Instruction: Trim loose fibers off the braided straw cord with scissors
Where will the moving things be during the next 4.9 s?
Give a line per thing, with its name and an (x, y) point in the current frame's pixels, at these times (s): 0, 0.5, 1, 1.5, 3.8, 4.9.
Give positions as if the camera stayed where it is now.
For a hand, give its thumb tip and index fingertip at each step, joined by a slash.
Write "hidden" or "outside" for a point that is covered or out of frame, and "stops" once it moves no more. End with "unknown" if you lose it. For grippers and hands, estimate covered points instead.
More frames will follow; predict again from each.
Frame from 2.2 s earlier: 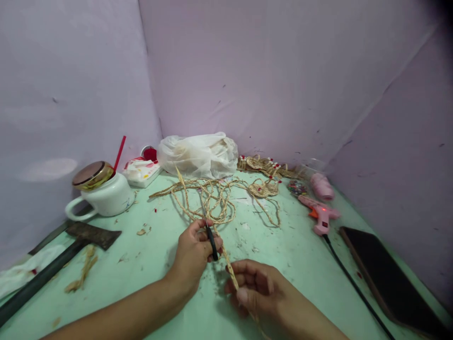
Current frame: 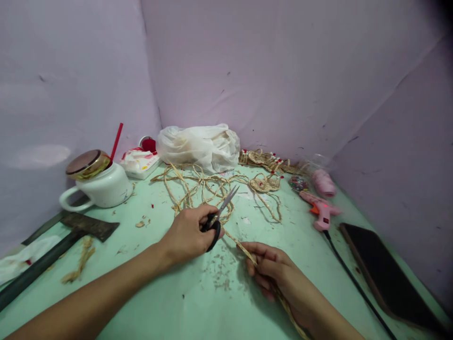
black-handled scissors: (217, 215) (208, 207) (211, 208) (218, 214) (162, 202) (156, 197)
braided straw cord: (207, 195) (212, 199) (211, 197) (210, 197) (205, 196) (223, 204)
left hand: (221, 232)/(223, 217) (210, 220)/(212, 208) (211, 221)/(213, 208) (212, 230)/(219, 213) (155, 208)/(157, 209) (307, 324)/(308, 323)
right hand: (248, 263)/(239, 248) (252, 275)/(240, 252) (249, 246)/(246, 239) (256, 242)/(249, 244) (252, 246)/(244, 249) (415, 221)/(381, 207)

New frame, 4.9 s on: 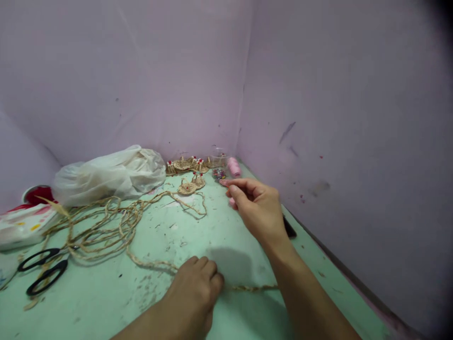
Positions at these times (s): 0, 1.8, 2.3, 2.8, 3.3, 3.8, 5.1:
braided straw cord: (124, 231) (107, 224) (101, 225) (103, 222) (102, 229) (96, 235) (97, 233)
left hand: (213, 291)/(218, 289) (171, 267)/(157, 290) unknown
right hand: (232, 186)/(224, 183) (194, 214)/(194, 225) (183, 227)/(184, 240) (185, 226)/(187, 237) (188, 222)/(189, 229) (171, 247)/(177, 249) (181, 229)/(187, 236)

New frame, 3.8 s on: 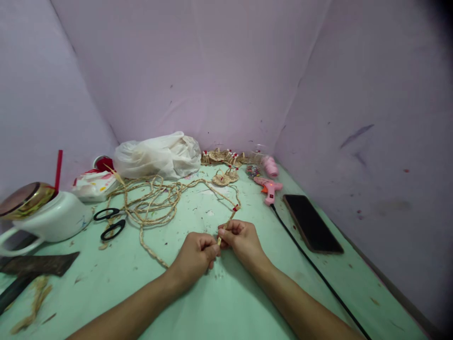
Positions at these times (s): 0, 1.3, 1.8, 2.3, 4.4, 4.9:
black-handled scissors: (119, 217) (119, 217) (119, 217) (119, 217) (111, 232) (99, 229)
left hand: (221, 248)/(217, 259) (224, 241)/(216, 260) (218, 238)/(213, 255) (214, 234)/(217, 244) (114, 225)/(117, 221) (77, 227)/(85, 226)
right hand: (215, 230)/(219, 233) (225, 216)/(228, 223) (248, 200)/(244, 210) (261, 197)/(258, 196) (240, 208)/(248, 202) (239, 209)/(246, 203)

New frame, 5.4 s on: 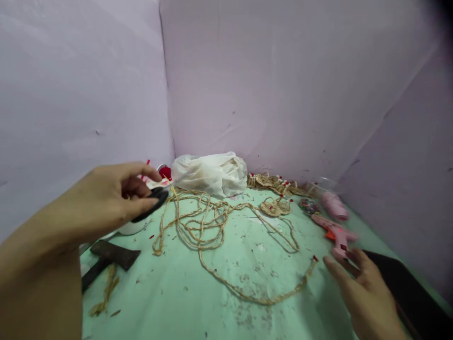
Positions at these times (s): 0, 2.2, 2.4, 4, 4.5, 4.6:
black-handled scissors: (159, 197) (219, 211) (217, 238) hidden hidden hidden
woven straw ornament with red beads: (275, 207) (275, 207) (275, 207) (272, 211) (273, 187) (268, 191)
left hand: (160, 200)/(158, 184) (234, 213)/(226, 201) (231, 242)/(222, 228) unknown

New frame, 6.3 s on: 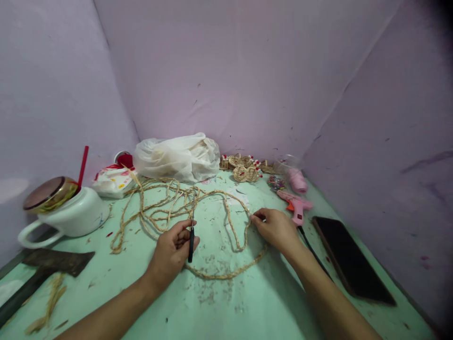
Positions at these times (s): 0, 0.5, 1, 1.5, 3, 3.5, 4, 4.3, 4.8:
black-handled scissors: (192, 230) (193, 231) (194, 238) (205, 248) (212, 252) (211, 250) (204, 240) (199, 238) (195, 236)
left hand: (199, 238)/(195, 226) (199, 237)/(197, 225) (199, 246)/(199, 231) (203, 264)/(207, 243) (200, 270)/(212, 245) (199, 263)/(213, 244) (196, 255)/(205, 237) (196, 254)/(199, 234) (196, 253)/(196, 232)
right hand: (252, 217)/(253, 221) (253, 235)/(244, 232) (233, 240)/(226, 236) (234, 254)/(233, 252) (243, 251)/(229, 236) (242, 253)/(228, 237) (244, 249)/(232, 236) (241, 254)/(231, 242) (239, 266)/(231, 267)

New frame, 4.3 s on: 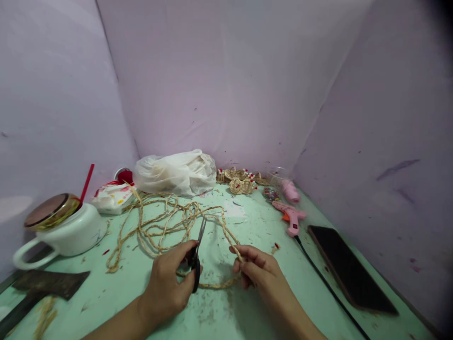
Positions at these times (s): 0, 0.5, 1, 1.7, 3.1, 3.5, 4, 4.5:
black-handled scissors: (197, 250) (194, 248) (194, 248) (195, 248) (195, 248) (196, 247) (190, 243) (172, 234)
left hand: (194, 267)/(198, 246) (194, 266)/(195, 244) (195, 264)/(195, 243) (196, 263)/(196, 243) (196, 263)/(196, 242) (196, 264)/(196, 242) (193, 254)/(192, 236) (180, 234)/(178, 228)
right hand: (239, 263)/(229, 252) (238, 278)/(230, 281) (254, 284)/(245, 295) (257, 281)/(254, 280) (243, 250)/(236, 252) (236, 254)/(234, 257) (239, 254)/(241, 257) (250, 248)/(252, 252)

